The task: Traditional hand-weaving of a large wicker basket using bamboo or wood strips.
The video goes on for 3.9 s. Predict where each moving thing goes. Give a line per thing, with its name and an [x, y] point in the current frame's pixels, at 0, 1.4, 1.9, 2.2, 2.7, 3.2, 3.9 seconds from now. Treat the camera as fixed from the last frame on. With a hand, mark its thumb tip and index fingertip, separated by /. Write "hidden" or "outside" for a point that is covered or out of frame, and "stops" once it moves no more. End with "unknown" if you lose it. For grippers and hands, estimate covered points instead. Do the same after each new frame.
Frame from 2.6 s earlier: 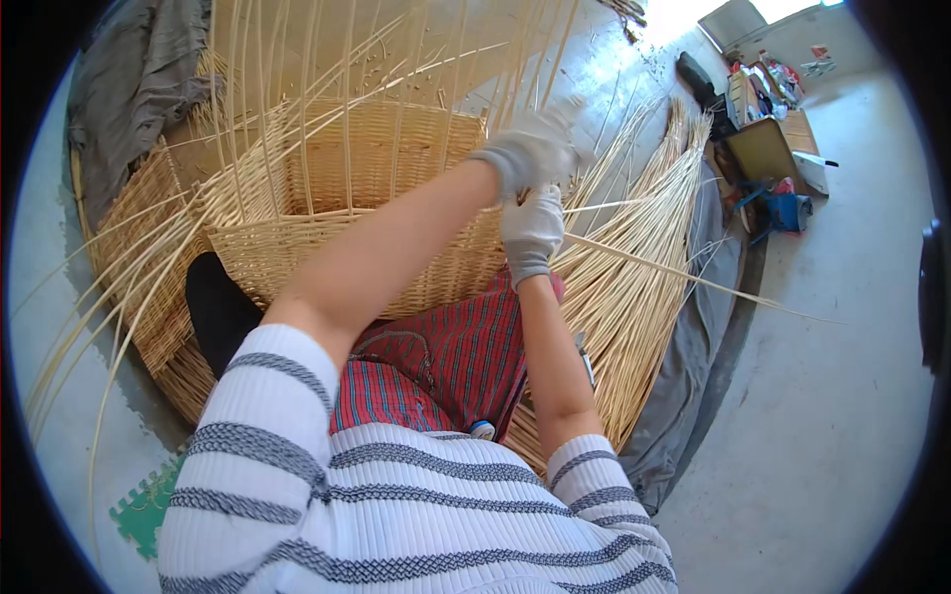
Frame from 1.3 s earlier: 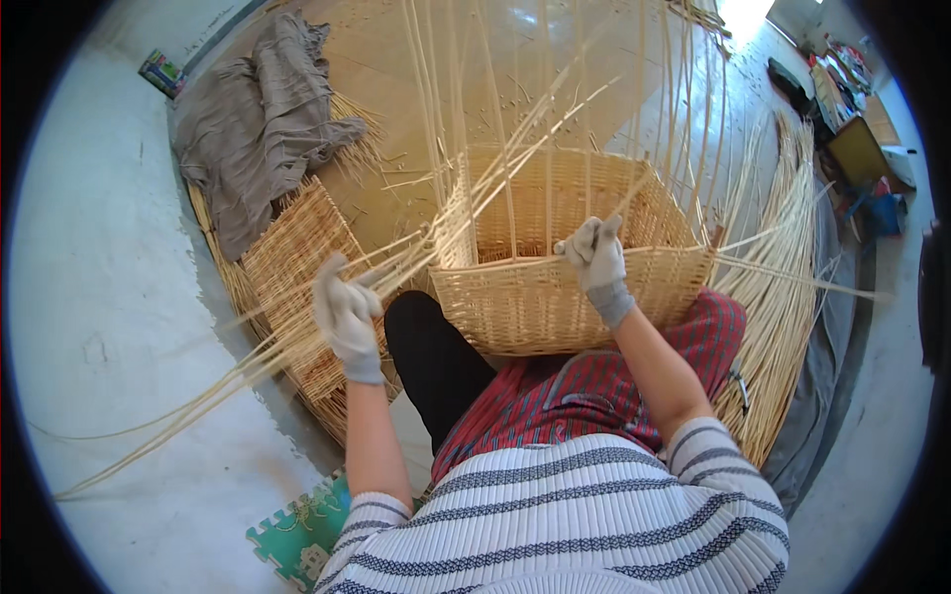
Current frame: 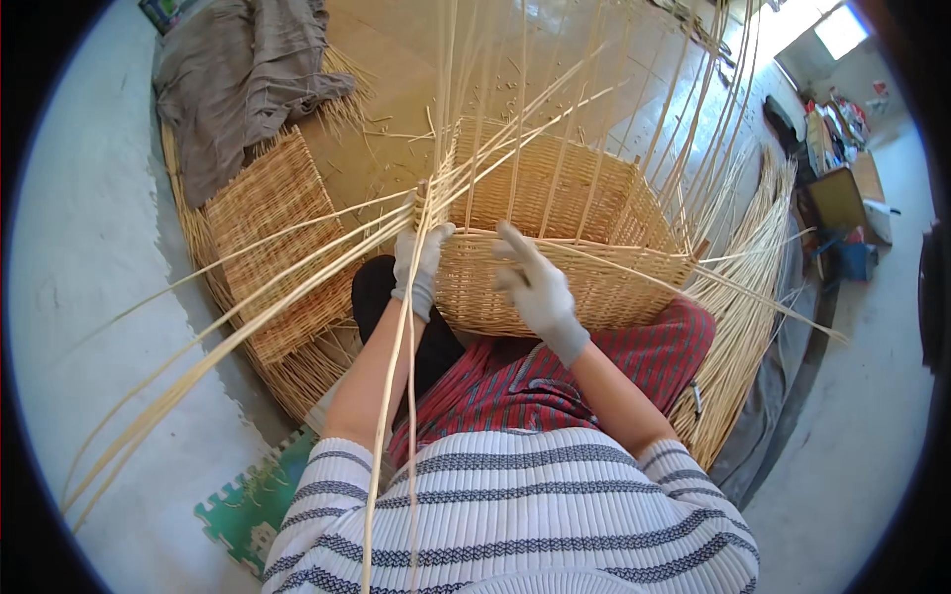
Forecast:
long wicker strip: [624, 267] [687, 256] [697, 270] [608, 199] [799, 272] [665, 234] hidden
left hand: [450, 230]/[439, 219] [530, 210]/[512, 213] [566, 218]/[561, 213] [579, 229]/[568, 240] [594, 191]/[575, 178] [643, 234]/[628, 235] [423, 263]/[409, 224]
right hand: [501, 277]/[506, 232] [622, 238]/[613, 235] [645, 252]/[651, 247] [640, 182]/[665, 155] [680, 250]/[682, 247] [710, 218]/[723, 196] [442, 160]/[486, 152]

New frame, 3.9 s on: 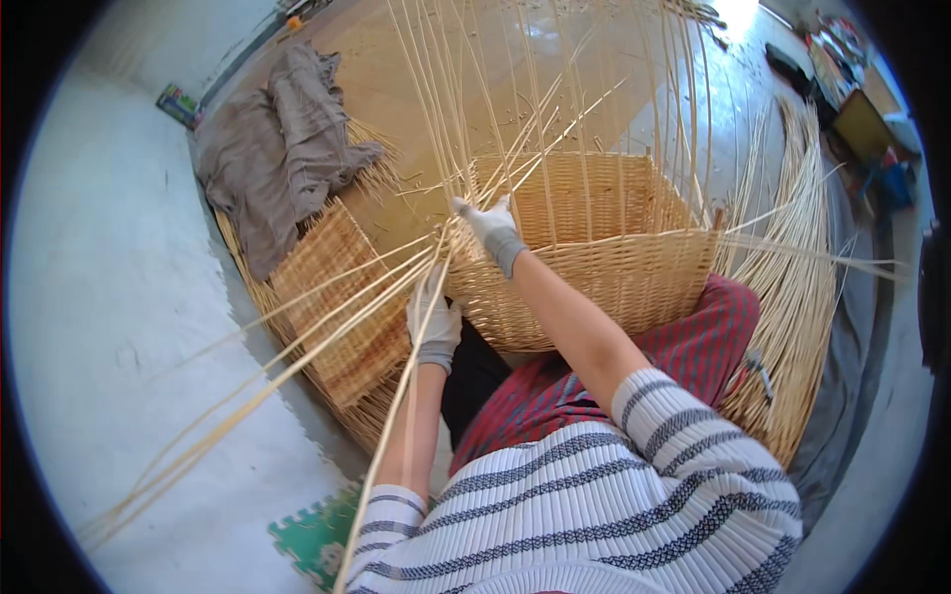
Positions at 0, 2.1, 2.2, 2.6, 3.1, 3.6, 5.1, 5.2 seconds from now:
large wicker basket: [582, 249] [576, 245] [575, 246] [574, 246] [576, 249] [559, 244] [571, 245] [569, 243]
long wicker strip: [450, 223] [541, 255] [538, 244] [664, 241] [698, 239] [601, 216] [722, 223] [721, 219]
left hand: [458, 299]/[437, 267] [504, 260]/[496, 263] [504, 257]/[496, 262] [512, 252]/[500, 256] [500, 219]/[487, 222] [556, 235]/[551, 254] [662, 251]/[688, 219] [660, 250]/[687, 222]
right hand: [452, 206]/[494, 188] [561, 234]/[565, 224] [550, 226]/[555, 210] [613, 242]/[603, 231] [649, 232]/[649, 230] [633, 173]/[644, 142] [729, 183]/[736, 167] [735, 179]/[742, 163]

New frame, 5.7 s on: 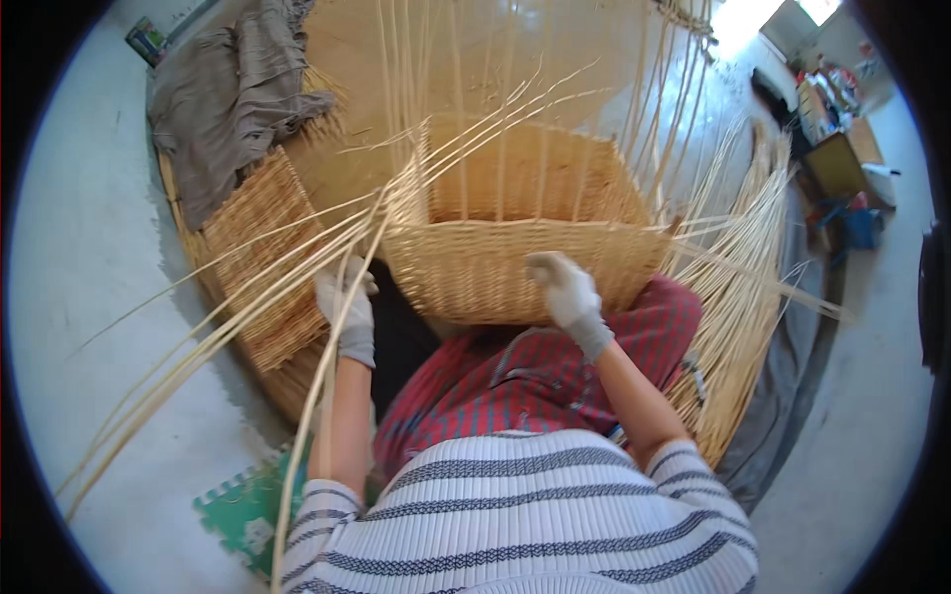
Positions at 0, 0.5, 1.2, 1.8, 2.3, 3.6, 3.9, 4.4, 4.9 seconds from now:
long wicker strip: hidden [254, 419] [574, 176] [589, 226] [419, 137] [626, 242] [473, 100] [635, 235] [561, 191]
left hand: [359, 265]/[351, 258] [348, 284]/[348, 265] [326, 263]/[336, 247] [430, 230]/[391, 203] [419, 211]/[395, 200] [474, 217]/[472, 221] [474, 209]/[472, 220] [483, 216]/[478, 213] [546, 212]/[537, 228]
right hand: [542, 271]/[532, 260] [307, 379]/[285, 352] [529, 201]/[509, 213] [513, 218]/[511, 211] [418, 109]/[428, 59] [576, 232]/[578, 220] [488, 119]/[483, 69] [595, 221]/[601, 208] [583, 138]/[594, 103]

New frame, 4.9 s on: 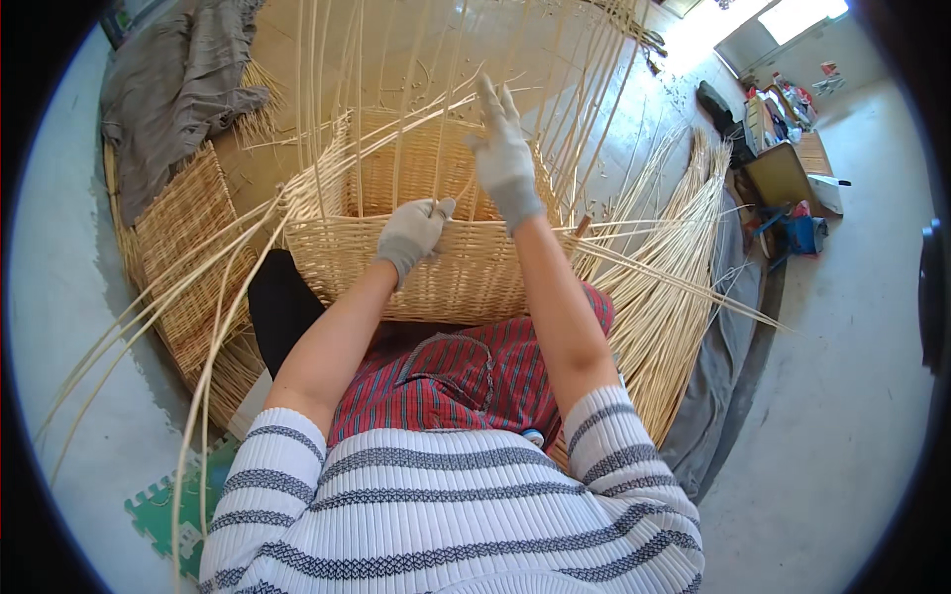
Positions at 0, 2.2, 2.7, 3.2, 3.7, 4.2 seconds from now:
large wicker basket: [423, 220] [449, 223] [423, 220] [427, 214] [423, 215] [419, 213]
long wicker strip: hidden [266, 30] [340, 222] [375, 66] [450, 209] [508, 193]
left hand: [454, 208]/[446, 225] [310, 248]/[295, 209] [299, 248]/[293, 227] [354, 206]/[349, 215] [425, 209]/[415, 221] [459, 256]/[488, 215]
right hand: [491, 130]/[503, 94] [319, 93]/[338, 76] [382, 209]/[374, 217] [382, 132]/[377, 84] [463, 180]/[485, 151] [511, 178]/[527, 145]

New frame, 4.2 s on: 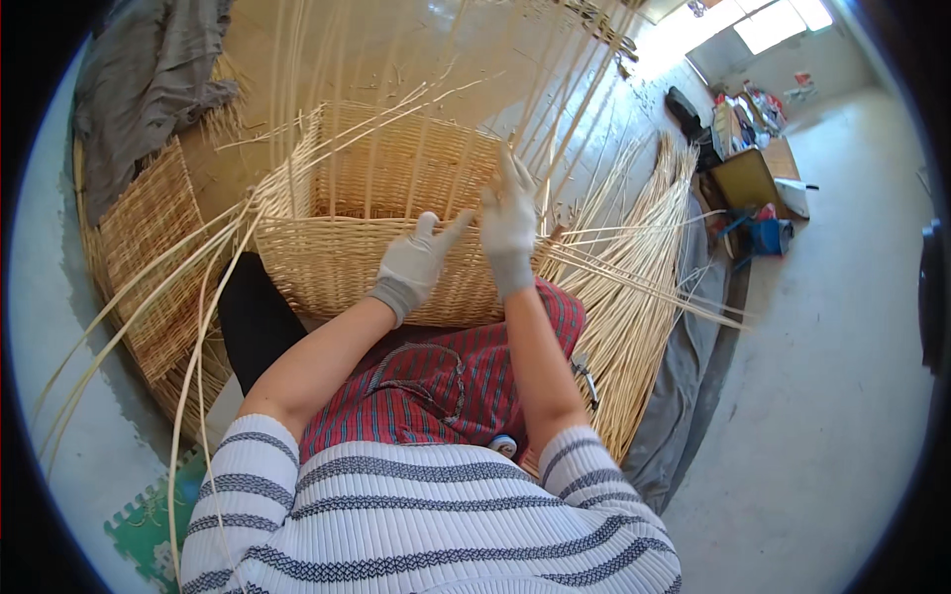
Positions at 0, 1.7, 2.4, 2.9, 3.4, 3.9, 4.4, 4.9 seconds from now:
large wicker basket: [398, 217] [407, 223] [363, 225] [362, 212] [366, 217] [389, 218] [373, 224] [403, 222]
long wicker strip: hidden hidden [241, 406] [482, 222] [356, 223] [386, 205] [459, 211] [520, 214]
left hand: [437, 262]/[469, 221] [425, 268]/[433, 253] [263, 235]/[265, 193] [306, 222]/[292, 191] [299, 205]/[284, 183] [362, 216]/[360, 222] [406, 245]/[434, 215] [475, 253]/[505, 225]
right hand: [494, 185]/[513, 152] [550, 223]/[562, 222] [240, 337]/[257, 329] [450, 215]/[442, 209] [397, 217]/[407, 196] [416, 175]/[417, 153] [482, 191]/[491, 158] [537, 204]/[551, 173]

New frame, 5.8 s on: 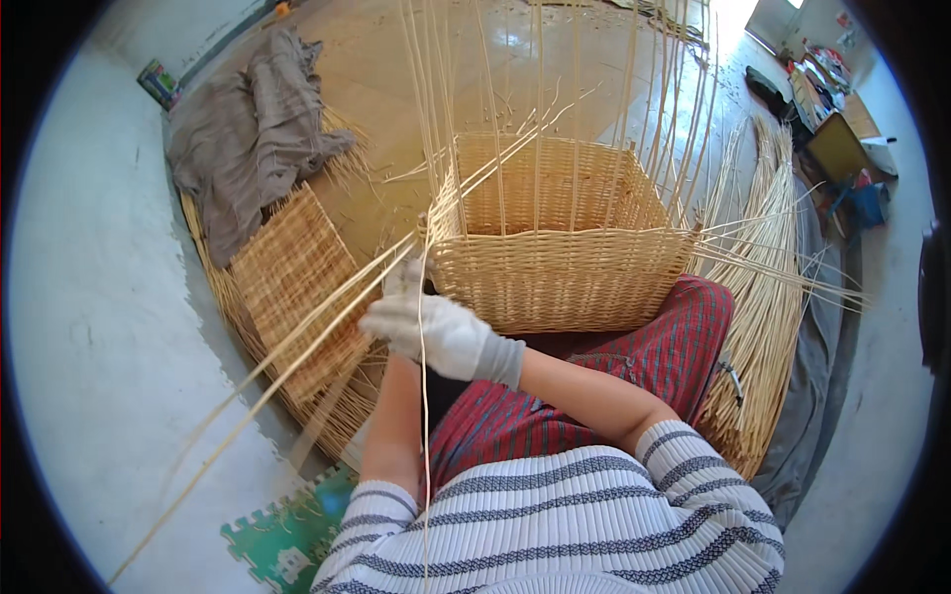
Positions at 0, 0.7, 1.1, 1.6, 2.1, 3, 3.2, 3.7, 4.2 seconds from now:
large wicker basket: [553, 235] [541, 229] [535, 230] [536, 249] [548, 244] [546, 231] [556, 230] [566, 230] [573, 224]
long wicker strip: [330, 401] [526, 218] [619, 252] hidden hidden [651, 232] [621, 211] [700, 241] hidden
left hand: [394, 267]/[407, 256] [478, 277]/[482, 227] [465, 268]/[482, 230] [488, 253]/[486, 219] [564, 220]/[558, 213] [609, 231]/[604, 218] [608, 228]/[603, 229] [638, 233]/[639, 191] [603, 269]/[611, 240]
right hand: [407, 347]/[379, 334] [547, 202]/[550, 183] [579, 245]/[576, 236] [515, 185]/[539, 195] [636, 211]/[636, 200] [653, 225]/[658, 211] [623, 167]/[625, 137] [717, 232]/[719, 228] [688, 232]/[690, 218]

